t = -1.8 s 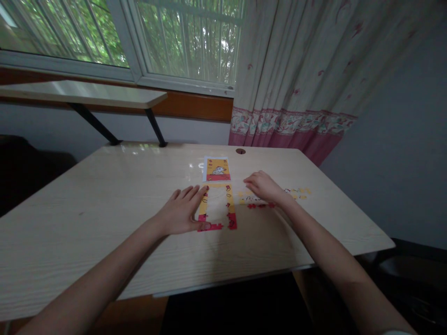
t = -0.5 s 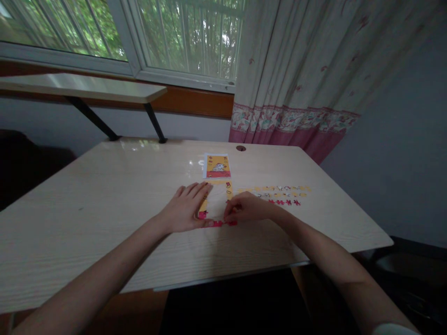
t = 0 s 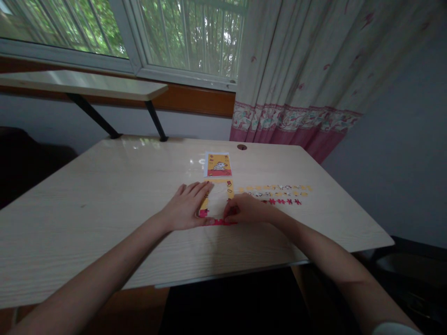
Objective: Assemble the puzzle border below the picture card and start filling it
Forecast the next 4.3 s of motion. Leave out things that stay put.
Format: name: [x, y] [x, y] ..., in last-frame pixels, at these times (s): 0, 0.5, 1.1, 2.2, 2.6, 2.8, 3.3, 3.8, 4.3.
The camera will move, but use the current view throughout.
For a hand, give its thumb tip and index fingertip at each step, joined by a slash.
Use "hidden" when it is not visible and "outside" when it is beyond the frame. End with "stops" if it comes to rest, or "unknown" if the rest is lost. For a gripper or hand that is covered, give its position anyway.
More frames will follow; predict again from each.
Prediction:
left hand: [214, 221]/[212, 185] [214, 216]/[214, 187] [217, 242]/[227, 226] [217, 251]/[229, 225] [214, 243]/[225, 219] [204, 205]/[211, 193] [203, 199]/[209, 182] [206, 210]/[208, 183] [201, 203]/[203, 181]
right hand: [227, 222]/[225, 221] [241, 205]/[240, 205] [240, 228]/[234, 226] [237, 230]/[230, 225] [240, 226]/[231, 219] [242, 209]/[235, 198] [228, 206]/[228, 182] unknown

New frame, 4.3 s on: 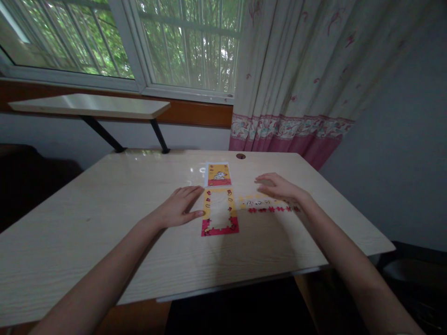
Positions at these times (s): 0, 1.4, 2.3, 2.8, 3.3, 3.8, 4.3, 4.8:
yellow puzzle piece: hidden hidden hidden hidden hidden [269, 194] [267, 195] [259, 191]
left hand: [202, 214]/[204, 191] [203, 209]/[205, 195] [202, 209]/[204, 196] [202, 210]/[205, 198] [201, 208]/[204, 198] [201, 208]/[204, 198] [202, 208]/[205, 198] [205, 206]/[209, 202]
right hand: [259, 188]/[255, 181] [304, 191]/[305, 192] [274, 188]/[275, 190] [242, 198]/[241, 199] [281, 188]/[281, 190] [270, 193]/[270, 192] [269, 197]/[267, 195] [260, 193]/[259, 192]

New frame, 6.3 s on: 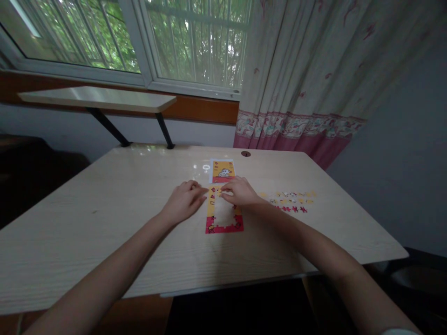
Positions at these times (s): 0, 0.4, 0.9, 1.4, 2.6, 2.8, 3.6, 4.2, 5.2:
yellow puzzle piece: [220, 194] [218, 193] [249, 182] [271, 190] hidden hidden [269, 191] stops
yellow puzzle piece: hidden hidden hidden hidden [243, 200] [224, 199] [217, 194] stops
left hand: [205, 197]/[208, 191] [205, 198]/[208, 194] [205, 198]/[208, 194] [205, 198]/[207, 195] [209, 198]/[213, 199] [214, 200]/[216, 203] [212, 196]/[213, 197] [209, 198]/[211, 192] [208, 197]/[211, 193]
right hand: [221, 195]/[222, 191] [219, 193]/[220, 190] [250, 185]/[249, 183] [273, 191]/[270, 189] [245, 205]/[242, 205] [228, 197]/[221, 199] [219, 194]/[218, 189] [219, 193]/[221, 190] [220, 192]/[217, 192]

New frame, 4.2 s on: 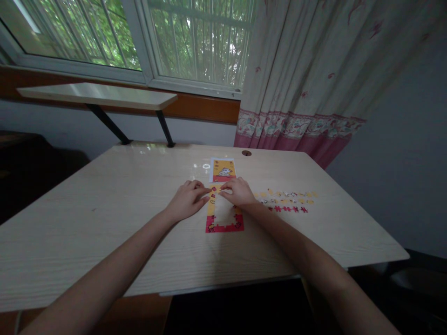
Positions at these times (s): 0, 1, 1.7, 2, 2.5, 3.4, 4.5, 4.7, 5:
left hand: [209, 197]/[212, 192] [208, 197]/[212, 192] [209, 196]/[212, 192] [209, 196]/[212, 193] [213, 192]/[215, 191] [213, 195]/[220, 195] [211, 193]/[216, 193] stops
right hand: [219, 192]/[221, 189] [220, 191]/[217, 192] [216, 190]/[216, 189] [216, 190]/[216, 189] [246, 183]/[243, 184] [234, 193]/[232, 190] [315, 196]/[322, 200] [317, 198]/[319, 199] [313, 196]/[317, 198]

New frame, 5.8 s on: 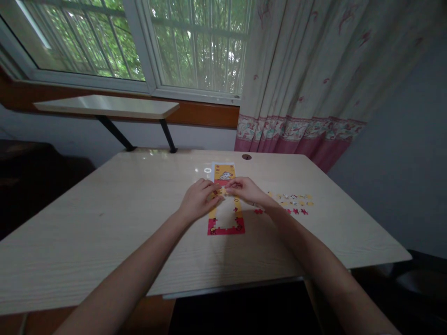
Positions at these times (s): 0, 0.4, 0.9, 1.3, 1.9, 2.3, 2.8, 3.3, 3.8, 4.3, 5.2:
left hand: [221, 196]/[221, 189] [221, 196]/[221, 191] [219, 193]/[219, 185] [213, 193]/[216, 193] [217, 197]/[221, 195] [218, 198]/[221, 195] [219, 198]/[222, 194] [217, 198]/[219, 189] [211, 206]/[212, 190] [210, 195]/[211, 187] [210, 193]/[210, 187]
right hand: [225, 192]/[225, 190] [225, 192]/[224, 189] [227, 192]/[225, 187] [228, 194]/[229, 191] [226, 195]/[228, 191] [226, 194]/[227, 194] [231, 191]/[232, 191] [233, 198]/[232, 189] [238, 207]/[236, 191] [261, 184]/[257, 180] [311, 198]/[311, 198]

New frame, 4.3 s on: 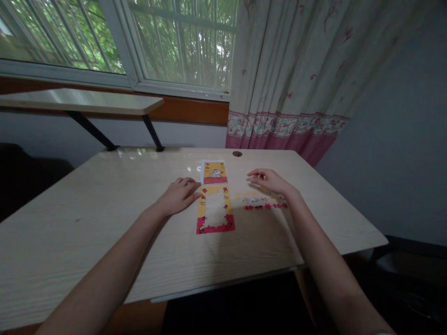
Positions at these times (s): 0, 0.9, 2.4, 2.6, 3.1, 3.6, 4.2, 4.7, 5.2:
yellow puzzle piece: [298, 191] [298, 191] [208, 184] [207, 187] [209, 189] [208, 196] [209, 190] [208, 188] [209, 186]
left hand: [201, 194]/[201, 185] [200, 192]/[200, 185] [206, 189]/[206, 191] [206, 190]/[206, 193] [205, 189]/[206, 193] [201, 195]/[202, 193] [206, 192]/[207, 194] [206, 188]/[203, 191] [204, 186]/[204, 187]
right hand: [251, 181]/[248, 177] [300, 192]/[300, 193] [210, 186]/[209, 182] [207, 189]/[207, 185] [211, 192]/[208, 187] [209, 197]/[210, 193] [210, 192]/[208, 186] [207, 192]/[208, 185] [212, 188]/[211, 181]

